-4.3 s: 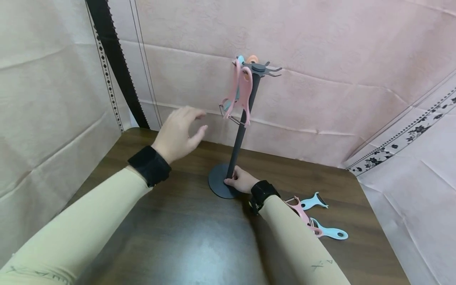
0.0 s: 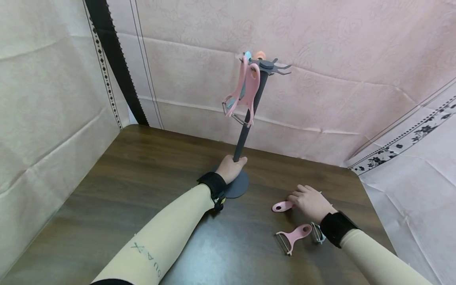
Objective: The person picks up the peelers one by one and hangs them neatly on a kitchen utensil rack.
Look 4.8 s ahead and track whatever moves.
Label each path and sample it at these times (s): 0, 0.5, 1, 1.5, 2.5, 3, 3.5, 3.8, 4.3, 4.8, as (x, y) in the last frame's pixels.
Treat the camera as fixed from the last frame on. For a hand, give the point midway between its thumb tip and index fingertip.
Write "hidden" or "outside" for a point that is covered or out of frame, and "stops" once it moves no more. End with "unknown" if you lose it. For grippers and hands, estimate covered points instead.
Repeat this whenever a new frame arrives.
pink peeler: (284, 206) (289, 185) (300, 127) (297, 86) (279, 71) (275, 73) (272, 79) (271, 81) stops
right hand: (291, 203) (295, 188) (299, 135) (297, 96) (277, 81) (274, 81) (272, 87) (273, 89) (282, 138) (303, 191)

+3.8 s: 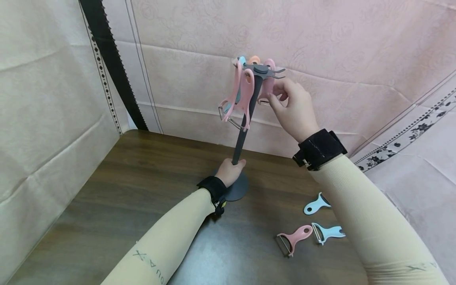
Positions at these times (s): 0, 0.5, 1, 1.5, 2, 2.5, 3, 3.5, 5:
light blue peeler: (316, 205) (316, 205) (316, 205) (310, 207) (309, 205) (307, 202) (305, 201) (302, 198) (294, 131)
right hand: (269, 92) (280, 140) (302, 191) (314, 202) (315, 202) (314, 201) (313, 201) (310, 201) (292, 138)

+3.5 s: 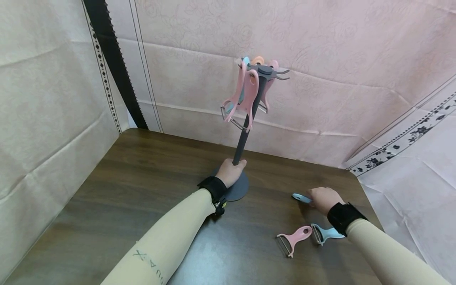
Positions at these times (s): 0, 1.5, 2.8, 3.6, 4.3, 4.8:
light blue peeler: (303, 199) (296, 132) (291, 80) (281, 84) (274, 93) (274, 93)
right hand: (309, 202) (294, 139) (289, 93) (279, 97) (278, 103) (284, 165)

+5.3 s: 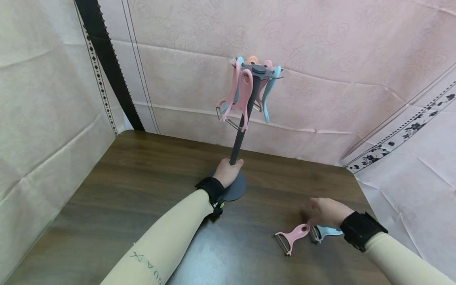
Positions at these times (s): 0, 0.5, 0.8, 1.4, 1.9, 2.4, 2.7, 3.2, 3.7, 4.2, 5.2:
light blue peeler: (326, 232) (325, 231) (326, 232) (327, 230) (325, 226) (326, 211) (324, 190) (321, 178) (321, 168) (314, 148) (296, 117)
right hand: (306, 216) (329, 226) (332, 228) (336, 231) (333, 233) (337, 221) (336, 195) (333, 176) (330, 159) (323, 135) (304, 99)

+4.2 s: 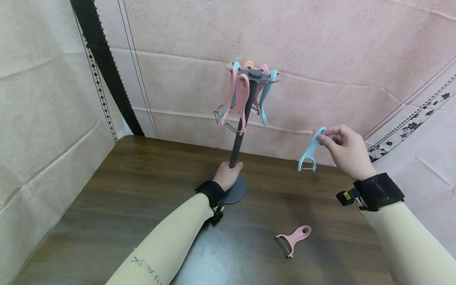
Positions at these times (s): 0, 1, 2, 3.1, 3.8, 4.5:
light blue peeler: (311, 149) (293, 119) (274, 105) (266, 103) stops
right hand: (320, 137) (301, 102) (281, 86) (274, 92) (281, 165) (292, 226)

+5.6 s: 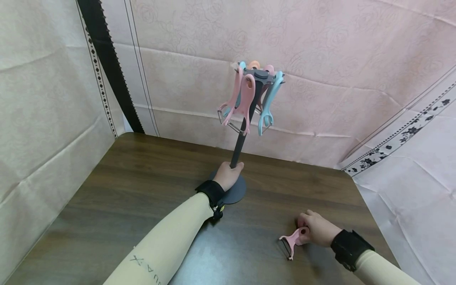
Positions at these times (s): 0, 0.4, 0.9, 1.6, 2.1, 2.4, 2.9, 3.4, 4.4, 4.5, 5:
pink peeler: (294, 239) (293, 236) (292, 231) (294, 207) (297, 169) (302, 147) (306, 135) (298, 125) (260, 117) (261, 116) (264, 113)
right hand: (296, 236) (296, 236) (295, 233) (300, 208) (306, 171) (313, 146) (326, 124) (316, 105) (271, 93) (270, 91) (266, 85)

